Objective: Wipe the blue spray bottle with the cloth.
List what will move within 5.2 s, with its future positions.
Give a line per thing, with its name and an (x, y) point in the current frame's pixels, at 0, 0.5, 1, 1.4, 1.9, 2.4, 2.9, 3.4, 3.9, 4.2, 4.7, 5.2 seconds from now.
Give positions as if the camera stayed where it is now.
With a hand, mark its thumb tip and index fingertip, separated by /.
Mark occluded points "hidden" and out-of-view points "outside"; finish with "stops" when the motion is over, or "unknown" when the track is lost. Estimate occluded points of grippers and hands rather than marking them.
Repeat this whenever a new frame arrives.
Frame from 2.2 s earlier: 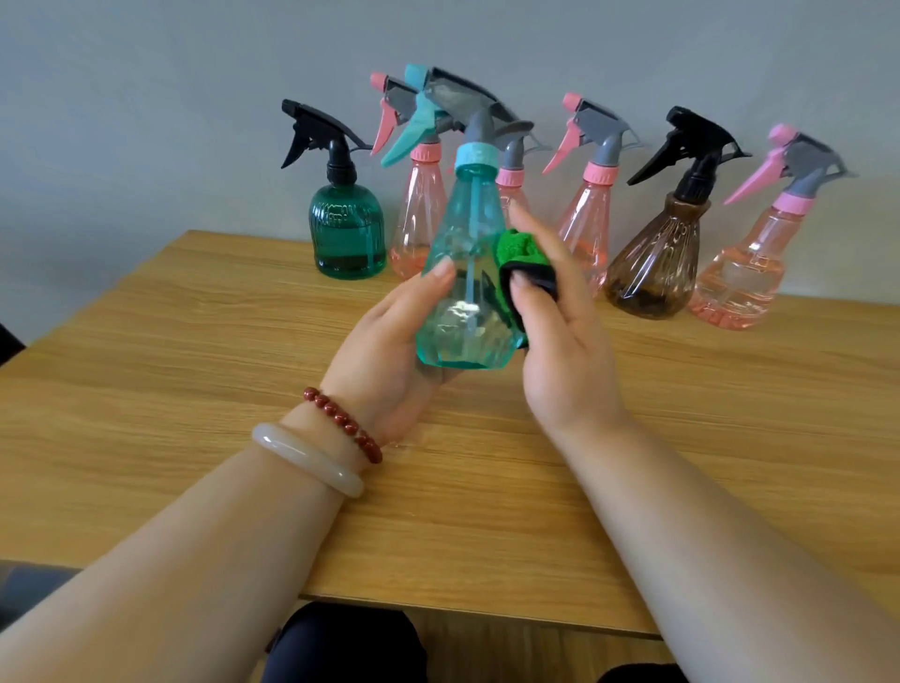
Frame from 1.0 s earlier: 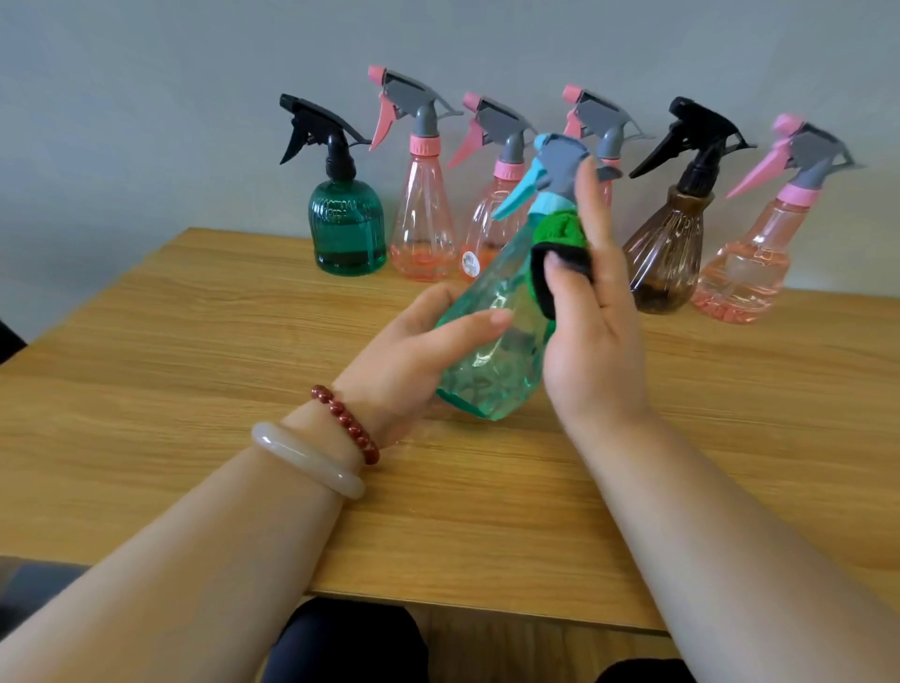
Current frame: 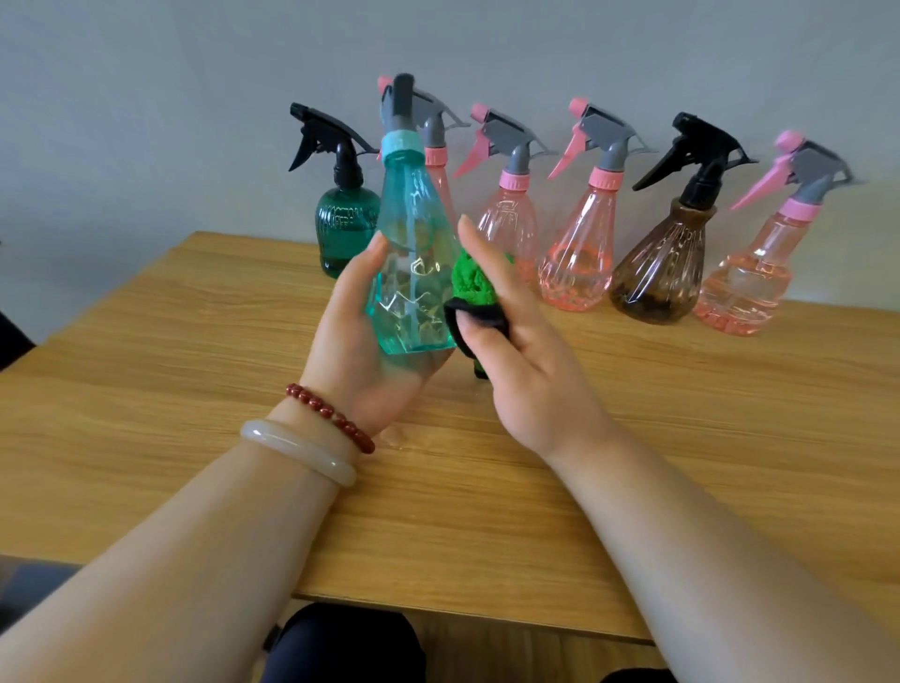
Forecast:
teal-blue spray bottle: (413, 246) (414, 233) (443, 254) (449, 264) (424, 253) (416, 243) (424, 241) (428, 237) (427, 232) (420, 225) (443, 235) (464, 238)
green and black cloth: (475, 296) (465, 296) (512, 278) (500, 278) (495, 281) (507, 284) (504, 281) (521, 279) (498, 283) (454, 299) (487, 289) (519, 280)
left hand: (404, 245)/(449, 239) (444, 253)/(448, 241) (432, 254)/(477, 247) (458, 251)/(495, 254) (410, 237)/(468, 235) (441, 256)/(444, 237) (471, 282)/(452, 238) (443, 236)/(458, 245) (454, 244)/(465, 235) (460, 253)/(466, 241) (465, 273)/(439, 239) (458, 267)/(442, 207)
right hand: (457, 316)/(457, 233) (459, 317)/(459, 229) (506, 278)/(491, 220) (497, 291)/(489, 225) (481, 295)/(484, 220) (500, 283)/(487, 223) (496, 290)/(480, 235) (511, 273)/(505, 222) (480, 293)/(481, 228) (448, 312)/(437, 244) (475, 304)/(468, 240) (509, 285)/(507, 225)

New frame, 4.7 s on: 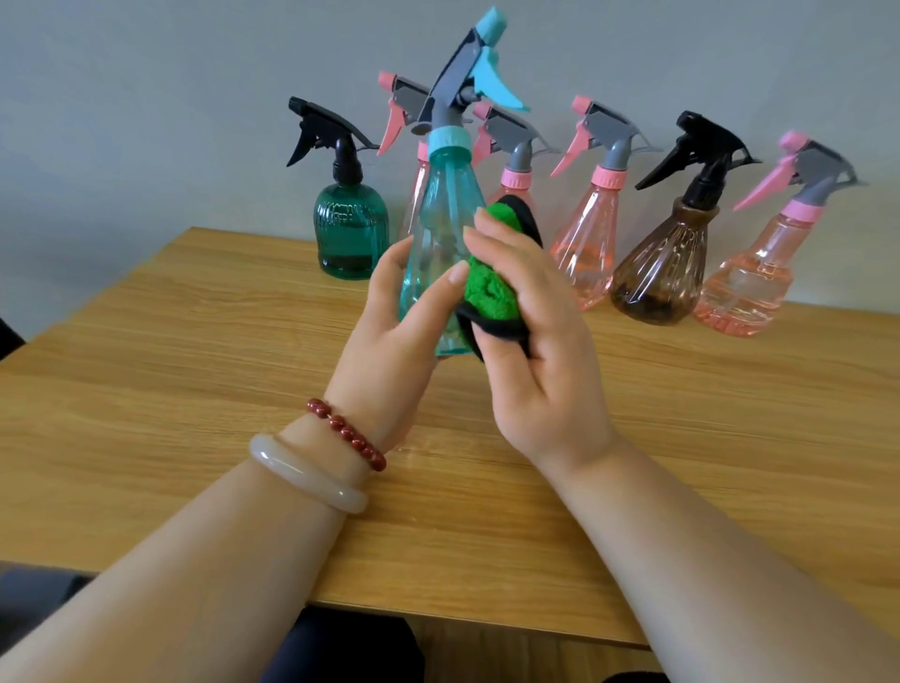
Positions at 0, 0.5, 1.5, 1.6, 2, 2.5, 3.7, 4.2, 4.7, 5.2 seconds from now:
teal-blue spray bottle: (446, 232) (467, 236) (449, 230) (446, 228) (438, 245) (440, 246) (463, 236) (481, 287) (493, 302) (466, 360)
green and black cloth: (491, 289) (523, 280) (530, 283) (524, 282) (496, 287) (511, 281) (593, 182) (563, 216) (593, 210) (533, 270)
left hand: (469, 272)/(441, 237) (462, 266)/(444, 204) (455, 263)/(435, 183) (451, 261)/(426, 184) (474, 276)/(441, 206) (412, 253)/(405, 192) (515, 197)/(502, 160) (465, 155)/(509, 157) (476, 162)/(511, 168) (458, 183)/(493, 188)
right hand: (479, 304)/(471, 238) (513, 285)/(511, 223) (529, 274)/(513, 226) (517, 278)/(506, 226) (481, 297)/(477, 229) (492, 289)/(498, 222) (558, 212)/(571, 102) (532, 236)/(525, 139) (556, 180)/(559, 111) (542, 272)/(521, 195)

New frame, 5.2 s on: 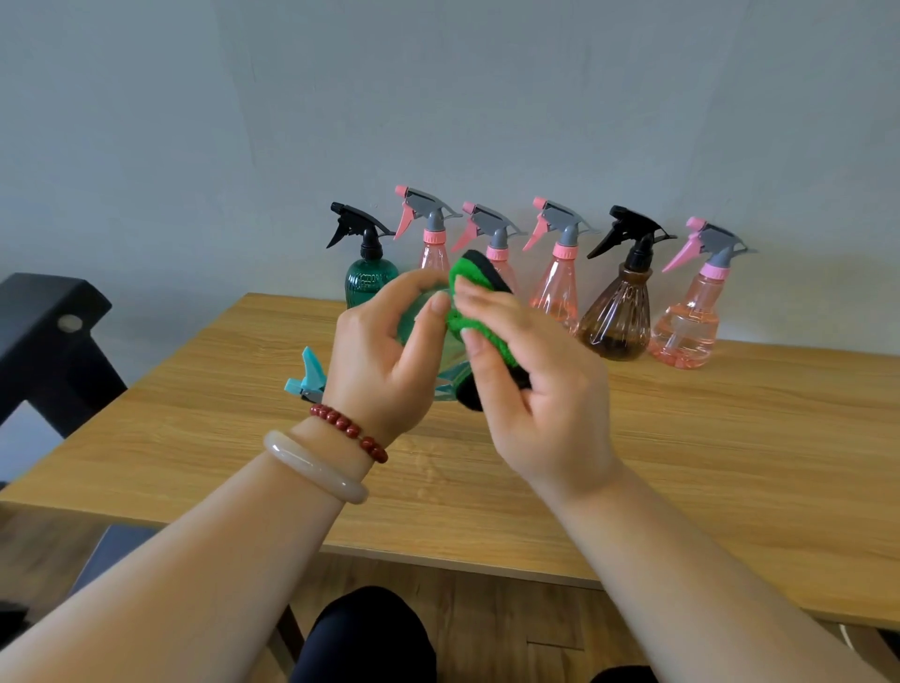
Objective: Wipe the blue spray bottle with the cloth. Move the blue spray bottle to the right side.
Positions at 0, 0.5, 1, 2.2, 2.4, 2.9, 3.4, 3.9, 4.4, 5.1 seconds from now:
teal-blue spray bottle: (443, 373) (428, 328) (463, 363) (459, 339) (458, 335) (458, 346) (445, 366) (458, 357) (456, 316) (358, 317)
green and black cloth: (474, 324) (488, 326) (512, 325) (521, 363) (537, 381) (527, 384) (518, 393) (517, 398) (529, 399) (464, 401)
left hand: (434, 284)/(457, 280) (447, 298)/(468, 283) (450, 303)/(467, 294) (442, 285)/(462, 282) (431, 277)/(453, 279) (435, 293)/(456, 284) (473, 342)/(474, 315) (499, 345)/(493, 296) (515, 297)/(415, 252) (376, 307)/(361, 273)
right hand: (477, 325)/(467, 287) (487, 326)/(483, 284) (509, 319)/(502, 286) (501, 361)/(490, 339) (520, 357)/(514, 340) (513, 360)/(496, 339) (449, 414)/(480, 335) (437, 411)/(487, 319) (462, 400)/(537, 313) (441, 412)/(455, 359)

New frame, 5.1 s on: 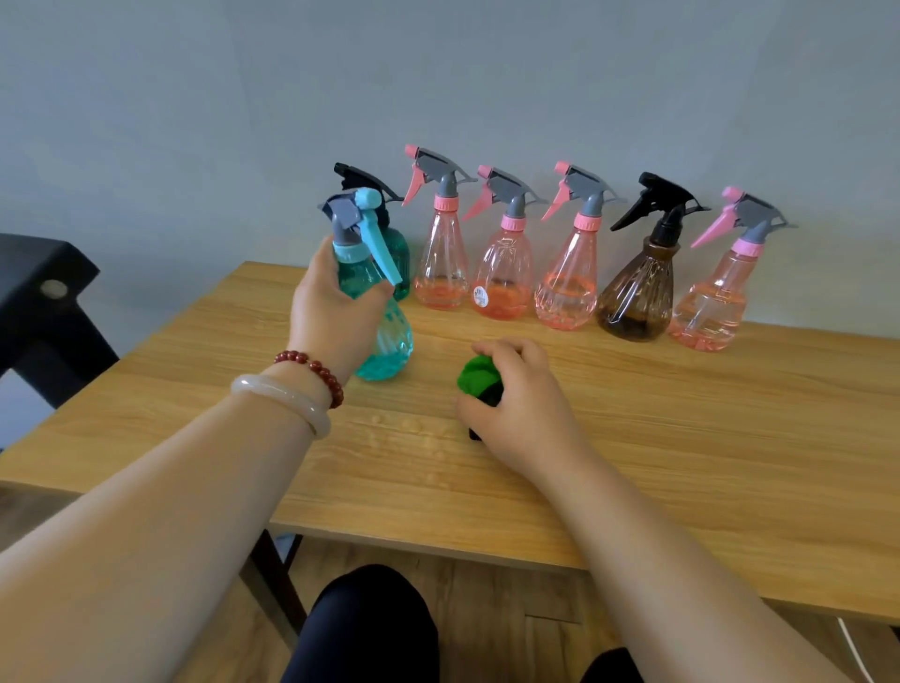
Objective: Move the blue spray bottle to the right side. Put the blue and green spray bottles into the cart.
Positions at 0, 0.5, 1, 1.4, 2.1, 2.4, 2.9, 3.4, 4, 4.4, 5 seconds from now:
teal-blue spray bottle: (366, 289) (378, 294) (373, 283) (366, 291) (417, 286) (404, 297) (364, 312) (278, 299) (296, 262) (295, 265) (264, 288)
green and black cloth: (481, 383) (467, 392) (475, 404) stops
dark green spray bottle: (392, 251) (392, 251) (392, 251) (392, 251) (392, 251) (392, 251) (392, 251) (392, 251) (360, 244) (368, 258) (355, 294)
left hand: (385, 278)/(369, 240) (402, 284)/(383, 249) (395, 283)/(354, 231) (365, 300)/(342, 273) (416, 301)/(401, 260) (417, 304)/(395, 267) (381, 303)/(364, 289) (295, 287)/(271, 269) (310, 257)/(285, 241) (310, 260)/(284, 244) (289, 286)/(242, 247)
right hand: (454, 393)/(469, 337) (441, 399)/(439, 357) (429, 375)/(446, 316) (378, 298)/(408, 238) (396, 308)/(409, 262) (384, 342)/(414, 270) (437, 375)/(449, 339) (422, 364)/(426, 337) (352, 232)/(353, 175) (351, 195)/(354, 186) (328, 214)/(326, 194)

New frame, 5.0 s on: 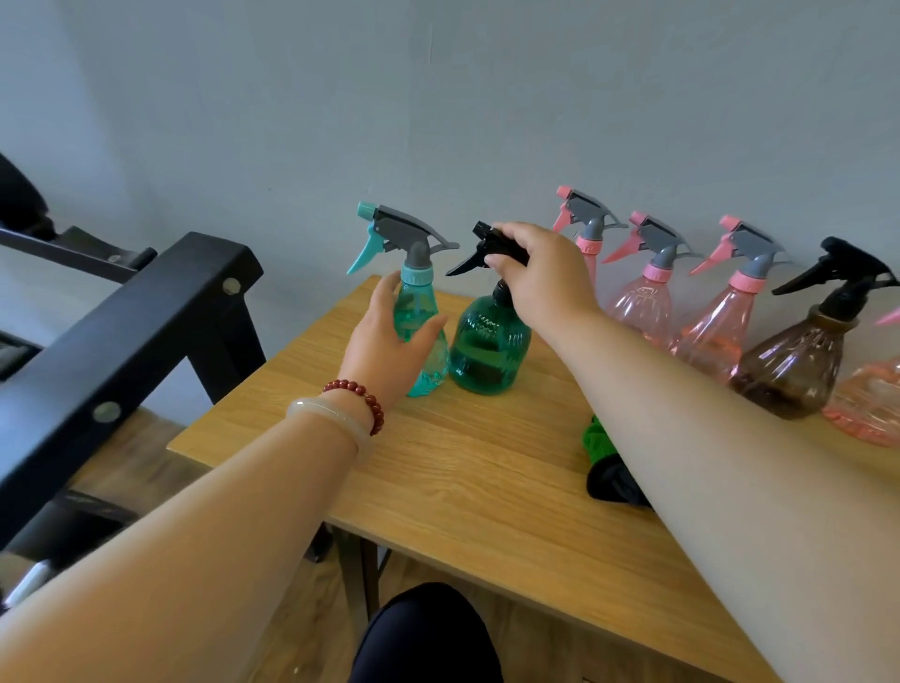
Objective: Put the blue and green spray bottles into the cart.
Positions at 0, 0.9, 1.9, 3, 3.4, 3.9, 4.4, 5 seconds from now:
teal-blue spray bottle: (418, 313) (385, 342) outside outside outside outside outside outside
dark green spray bottle: (492, 327) (484, 361) outside outside outside outside outside outside
left hand: (443, 315)/(402, 272) (413, 372)/(355, 320) outside outside outside outside unknown
right hand: (491, 251)/(489, 231) (443, 373)/(486, 326) outside outside outside outside outside outside

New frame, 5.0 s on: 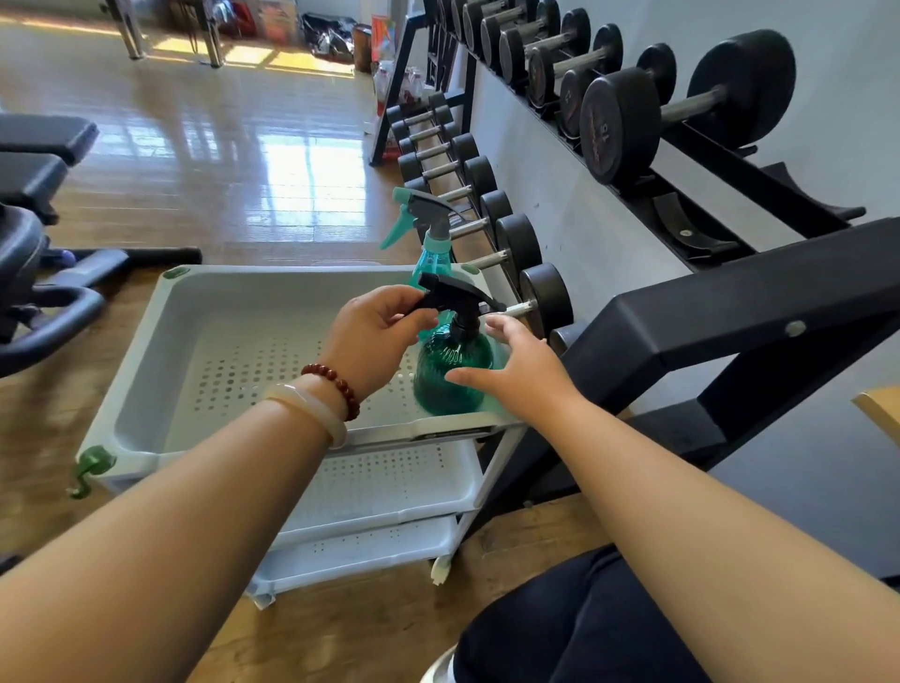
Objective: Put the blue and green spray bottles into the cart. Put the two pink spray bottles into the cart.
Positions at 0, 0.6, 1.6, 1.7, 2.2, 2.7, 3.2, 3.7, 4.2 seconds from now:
left hand: (430, 315)/(436, 304) (437, 315)/(434, 279) (659, 406)/(647, 361) (720, 415)/(710, 365) outside outside outside outside outside
right hand: (447, 366)/(482, 312) (463, 365)/(497, 315) (677, 435)/(702, 374) (737, 447)/(761, 385) outside outside outside outside outside

